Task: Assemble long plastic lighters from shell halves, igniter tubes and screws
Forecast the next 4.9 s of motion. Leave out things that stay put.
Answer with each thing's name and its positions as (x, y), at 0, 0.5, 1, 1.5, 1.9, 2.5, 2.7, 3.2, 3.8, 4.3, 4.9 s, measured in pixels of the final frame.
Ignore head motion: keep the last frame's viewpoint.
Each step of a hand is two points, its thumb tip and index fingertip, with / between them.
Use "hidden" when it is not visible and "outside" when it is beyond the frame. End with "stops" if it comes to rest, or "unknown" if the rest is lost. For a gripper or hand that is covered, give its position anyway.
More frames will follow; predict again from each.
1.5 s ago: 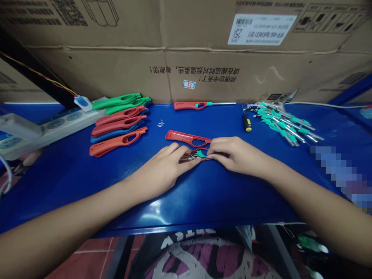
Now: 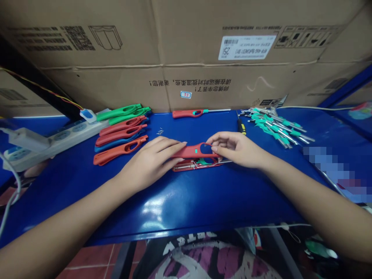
red lighter shell cover half: (194, 152) (195, 163) (195, 163) (195, 162) (195, 161) (192, 167) (191, 166) (194, 161) (186, 151) (189, 153) (189, 164)
red lighter shell half with mechanism: (196, 164) (195, 167) (195, 167) (195, 164) (195, 163) (192, 170) (191, 168) (194, 163) (186, 153) (189, 155) (189, 166)
metal igniter tube with teal collar: (227, 162) (256, 157) (256, 155) (254, 150) (253, 151) (250, 153) (250, 153) (250, 145) (221, 143) (216, 148) (211, 159)
left hand: (180, 159)/(188, 147) (184, 170)/(186, 164) (187, 173)/(187, 163) (188, 170)/(190, 162) (187, 168)/(190, 161) (190, 174)/(185, 170) (189, 172)/(184, 169) (187, 171)/(190, 160) (178, 158)/(183, 149) (180, 161)/(186, 151) (185, 172)/(189, 164)
right hand: (209, 152)/(206, 147) (205, 168)/(199, 158) (206, 168)/(200, 157) (207, 166)/(203, 159) (206, 165)/(206, 161) (203, 170)/(201, 168) (203, 169)/(201, 166) (208, 161)/(207, 158) (222, 146)/(221, 145) (215, 154)/(212, 149) (212, 160)/(210, 160)

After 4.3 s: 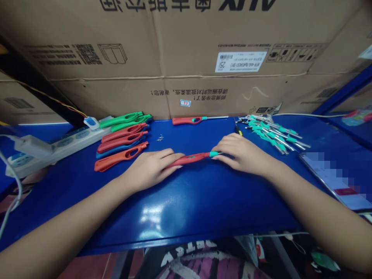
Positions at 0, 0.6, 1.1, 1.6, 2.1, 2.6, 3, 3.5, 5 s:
red lighter shell cover half: (188, 159) (188, 170) (187, 167) (189, 162) (195, 165) (196, 166) (201, 168) (207, 172) (207, 172)
red lighter shell half with mechanism: (188, 161) (188, 172) (187, 169) (189, 165) (195, 168) (196, 170) (201, 171) (207, 175) (207, 175)
metal igniter tube with teal collar: (214, 154) (209, 165) (207, 163) (214, 158) (230, 159) (227, 160) (224, 161) (228, 163) hidden
black and yellow screwdriver: (238, 130) (238, 130) (238, 130) (238, 130) (217, 126) (171, 138) (190, 128) (208, 138) (213, 139)
small silver screw: hidden hidden hidden hidden hidden (158, 136) (166, 123) (184, 162) (184, 164)
left hand: (179, 167)/(185, 158) (184, 178)/(188, 170) (182, 175)/(187, 167) (181, 169)/(184, 156) (182, 173)/(186, 162) (184, 176)/(187, 163) (190, 180)/(193, 165) (190, 176)/(191, 161) (183, 162)/(186, 165)
right hand: (214, 160)/(210, 156) (210, 166)/(209, 166) (207, 165)/(205, 164) (215, 152)/(219, 147) (224, 128)/(219, 125) (185, 137)/(178, 135) (201, 125)/(202, 125) (211, 123)/(214, 133) (215, 123)/(219, 134)

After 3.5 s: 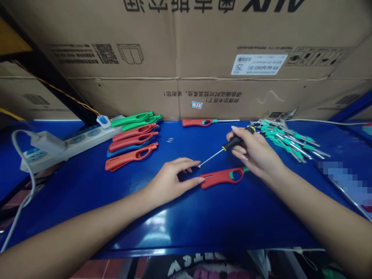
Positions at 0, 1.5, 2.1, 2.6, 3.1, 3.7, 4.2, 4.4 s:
black and yellow screwdriver: (233, 143) (241, 144) (240, 146) (240, 145) (241, 148) (252, 157) (241, 148) (239, 149)
small silver screw: (199, 166) (199, 168) (200, 172) (201, 172) (201, 176) (207, 187) (209, 180) (208, 179)
left hand: (204, 181)/(204, 165) (197, 165)/(200, 169) (202, 176)/(202, 176) (201, 176)/(203, 177) (202, 179)/(203, 179) (209, 193)/(209, 192) (209, 192)/(211, 170) (209, 195)/(212, 173)
right hand: (230, 127)/(231, 136) (237, 126)/(238, 138) (234, 129)/(238, 140) (234, 132)/(238, 137) (232, 134)/(234, 143) (220, 174)/(225, 133) (220, 163)/(231, 122) (219, 164)/(230, 124)

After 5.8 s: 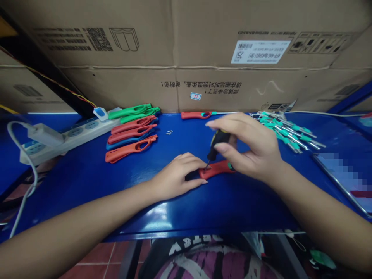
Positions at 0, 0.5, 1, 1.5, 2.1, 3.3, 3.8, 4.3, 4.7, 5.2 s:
black and yellow screwdriver: (217, 144) (218, 142) (208, 143) (224, 146) (215, 146) (211, 144) (222, 148) (217, 151) (212, 159) (217, 155)
right hand: (215, 146)/(206, 127) (213, 144)/(202, 125) (213, 141)/(194, 127) (213, 145)/(203, 133) (215, 150)/(202, 131) (217, 146)/(195, 127) (215, 154)/(200, 136) (225, 151)/(199, 140) (219, 155)/(195, 149) (215, 158)/(204, 142)

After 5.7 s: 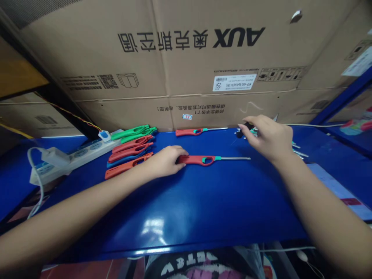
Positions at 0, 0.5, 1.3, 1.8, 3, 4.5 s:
red lighter shell cover half: (196, 160) (190, 138) stops
red lighter shell half with mechanism: (196, 163) (190, 140) stops
metal igniter tube with teal collar: (231, 158) (217, 136) (215, 133) stops
black and yellow screwdriver: (246, 128) (247, 134) (244, 139) (241, 138) (246, 141) (248, 145)
green lighter shell half: (131, 132) (131, 132) (131, 132) (142, 129) (199, 146) (203, 153)
green lighter shell half: hidden hidden hidden hidden (198, 150) (200, 165)
left hand: (183, 163)/(188, 159) (178, 141)/(182, 138) (180, 140)/(181, 136) (154, 126)/(150, 132) (195, 154)/(193, 153) (187, 172)/(189, 158)
right hand: (242, 126)/(242, 120) (241, 136)/(242, 134) (243, 143)/(242, 138) (237, 142)/(237, 138) (246, 148)/(248, 146) (215, 152)/(217, 155)

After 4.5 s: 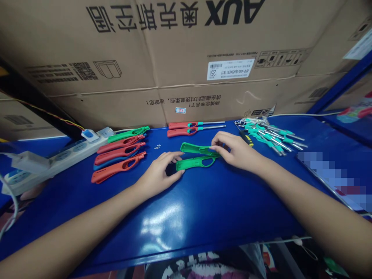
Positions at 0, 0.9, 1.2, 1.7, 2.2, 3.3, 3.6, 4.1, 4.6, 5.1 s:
green lighter shell half: (199, 150) (195, 161) (196, 162) (194, 159) stops
green lighter shell half: (196, 163) (201, 179) (200, 177) (198, 179) (197, 172) (200, 171) (199, 172) (195, 173) (200, 176) (200, 176)
black igniter with white wires: hidden hidden hidden hidden hidden hidden (273, 116) (245, 103) (198, 156) (192, 171)
left hand: (183, 170)/(184, 155) (183, 176)/(191, 166) (182, 171)/(189, 167) (188, 186)/(194, 167) (184, 171)/(190, 168) (185, 178)/(192, 174) (185, 178)/(192, 174) (183, 175)/(190, 164) (187, 172)/(198, 173) (183, 174)/(188, 178)
right hand: (212, 148)/(214, 150) (211, 170)/(208, 165) (212, 174)/(209, 168) (211, 168)/(209, 168) (209, 166)/(206, 164) (269, 131)/(268, 127) (271, 122)/(269, 120) (251, 111)/(247, 110) (208, 163)/(203, 161) (204, 174)/(197, 171)

